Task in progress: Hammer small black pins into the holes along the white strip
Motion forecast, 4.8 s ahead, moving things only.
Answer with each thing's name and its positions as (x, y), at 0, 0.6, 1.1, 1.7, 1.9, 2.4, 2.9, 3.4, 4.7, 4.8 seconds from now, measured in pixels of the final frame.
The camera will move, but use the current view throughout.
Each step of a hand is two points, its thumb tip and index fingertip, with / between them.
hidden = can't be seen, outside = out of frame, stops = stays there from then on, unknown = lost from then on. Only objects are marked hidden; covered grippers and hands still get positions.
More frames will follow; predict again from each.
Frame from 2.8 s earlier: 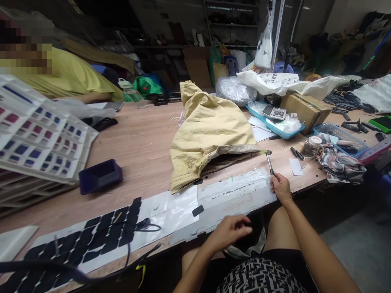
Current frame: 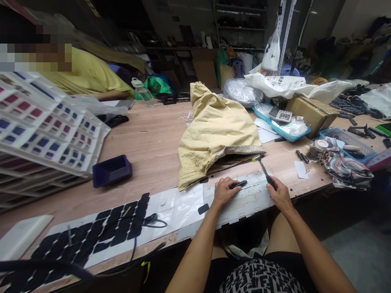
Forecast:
small hammer with black grip: (265, 172) (268, 168) (268, 168) (268, 170) (268, 169) (268, 170) (269, 168) (262, 187) (254, 194) (254, 191)
black pen-shaped plastic piece: (238, 185) (247, 216) hidden hidden hidden hidden hidden hidden hidden hidden
left hand: (240, 186)/(240, 183) (249, 216)/(250, 212) (244, 187)/(245, 185) (241, 154)/(238, 154) (243, 155)/(239, 155) (239, 179)/(237, 178) (240, 187)/(240, 183) stops
right hand: (268, 185)/(267, 177) (270, 179)/(268, 177) (269, 180)/(268, 178) (270, 180)/(267, 179) (270, 180)/(267, 178) (270, 180)/(267, 178) (270, 181)/(270, 178) (266, 198)/(263, 190) (262, 204)/(255, 193) (264, 203)/(257, 191)

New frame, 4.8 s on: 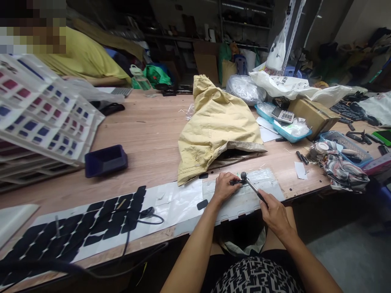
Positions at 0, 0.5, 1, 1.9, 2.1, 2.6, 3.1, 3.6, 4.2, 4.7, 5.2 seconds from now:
small hammer with black grip: (255, 190) (264, 176) (271, 171) (271, 171) (271, 171) (271, 170) (264, 180) (254, 193) (266, 174) (269, 169) (269, 169)
black pen-shaped plastic piece: (237, 181) (241, 182) (247, 211) hidden hidden hidden hidden hidden hidden hidden hidden
black pen-shaped plastic piece: hidden hidden hidden hidden hidden (238, 183) (239, 183) (236, 182) (239, 182) (242, 191) hidden
left hand: (241, 184)/(240, 181) (240, 185)/(239, 181) (247, 212)/(247, 209) (242, 153)/(238, 153) (241, 153)/(238, 155) (238, 184)/(236, 184) (240, 184)/(240, 181) (241, 184)/(240, 182) (241, 184)/(240, 181) (245, 194)/(244, 192) (252, 240)/(255, 229)
right hand: (264, 201)/(258, 189) (268, 186)/(267, 178) (269, 182)/(271, 174) (270, 183)/(270, 175) (270, 183)/(270, 175) (270, 183)/(270, 175) (265, 194)/(263, 183) (263, 204)/(256, 191) (268, 187)/(267, 180) (270, 181)/(269, 180) (270, 181)/(268, 180)

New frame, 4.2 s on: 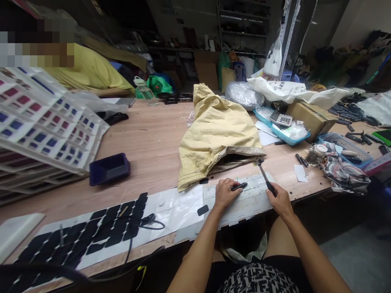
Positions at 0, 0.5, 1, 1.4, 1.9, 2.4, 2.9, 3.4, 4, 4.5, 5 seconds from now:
small hammer with black grip: (266, 178) (269, 173) (269, 173) (269, 173) (269, 173) (269, 172) (258, 195) (254, 198) (252, 198) (261, 183) (271, 170)
black pen-shaped plastic piece: (239, 186) (242, 195) hidden hidden hidden hidden hidden hidden hidden hidden hidden
black pen-shaped plastic piece: hidden hidden hidden hidden (229, 171) (242, 188) (241, 187) (238, 187) (239, 187) (240, 186) (241, 209)
left hand: (241, 189)/(240, 185) (245, 198)/(244, 197) (253, 246)/(256, 234) (226, 164)/(223, 165) (231, 174)/(229, 174) (242, 190)/(241, 187) (241, 189)/(241, 185) (241, 189)/(241, 186) (240, 189)/(240, 187) (240, 189)/(240, 186) (242, 208)/(242, 205)
right hand: (268, 191)/(267, 184) (270, 184)/(269, 184) (270, 185)/(268, 183) (270, 185)/(268, 183) (270, 185)/(268, 183) (270, 184)/(269, 182) (261, 207)/(259, 199) (260, 209)/(255, 197) (259, 209)/(253, 199) (266, 194)/(264, 185) (271, 180)/(269, 179)

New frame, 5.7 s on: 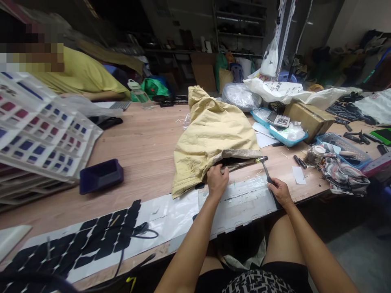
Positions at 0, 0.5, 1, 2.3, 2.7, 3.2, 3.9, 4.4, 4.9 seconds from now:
small hammer with black grip: (266, 172) (267, 173) (267, 174) (248, 201) (250, 199) (260, 185) (265, 176) stops
right hand: (268, 183)/(266, 182) (269, 184)/(266, 182) (268, 184)/(266, 182) (255, 213)/(249, 207) (256, 211)/(252, 205) (262, 196)/(260, 190) (266, 188)/(264, 184) stops

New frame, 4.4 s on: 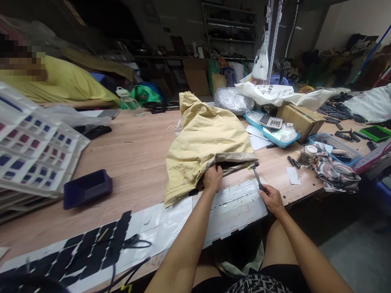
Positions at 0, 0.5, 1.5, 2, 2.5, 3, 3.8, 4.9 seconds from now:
small hammer with black grip: (258, 180) (259, 180) (242, 202) (240, 204) (243, 200) (257, 178) (260, 176) (259, 175)
left hand: (221, 166)/(221, 166) (223, 171)/(220, 170) (228, 196)/(228, 192) (228, 196)/(227, 193) (228, 197)/(228, 192) (228, 196)/(228, 193) (240, 217)/(239, 215) (232, 192)/(232, 189)
right hand: (261, 190)/(258, 188) (261, 190)/(258, 188) (248, 211)/(244, 206) (247, 214)/(242, 208) (248, 211)/(245, 205) (258, 188)/(257, 184) (260, 185)/(259, 183) (261, 185)/(259, 183)

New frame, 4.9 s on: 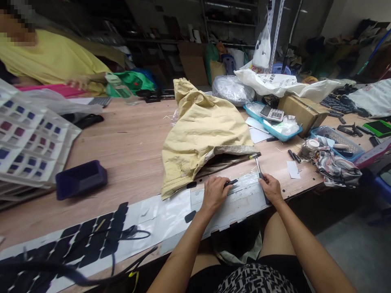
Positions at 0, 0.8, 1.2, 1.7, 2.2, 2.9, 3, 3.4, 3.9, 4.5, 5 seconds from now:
small hammer with black grip: (259, 169) (243, 195) (238, 199) (238, 199) (241, 198) (259, 172) (259, 172) (258, 172) (258, 172) (258, 173) (252, 184)
black pen-shaped plastic piece: (231, 183) (228, 188) (226, 188) (228, 186) (226, 189) (229, 193) (235, 214) hidden hidden hidden hidden
left hand: (231, 185)/(231, 183) (226, 191)/(227, 187) (226, 191)/(226, 187) (227, 191)/(226, 185) (226, 191)/(223, 179) (226, 197)/(229, 193) (230, 215)/(234, 209) (238, 217)/(239, 207) (214, 165)/(213, 165) (228, 191)/(230, 185) (226, 192)/(226, 188)
right hand: (260, 179)/(258, 177) (247, 205)/(244, 199) (244, 210)/(240, 202) (244, 211)/(240, 204) (247, 209)/(243, 202) (260, 182)/(259, 179) (260, 183)/(259, 180) (259, 184)/(258, 180) (260, 184)/(258, 181) (260, 184)/(258, 180) (255, 195)/(253, 189)

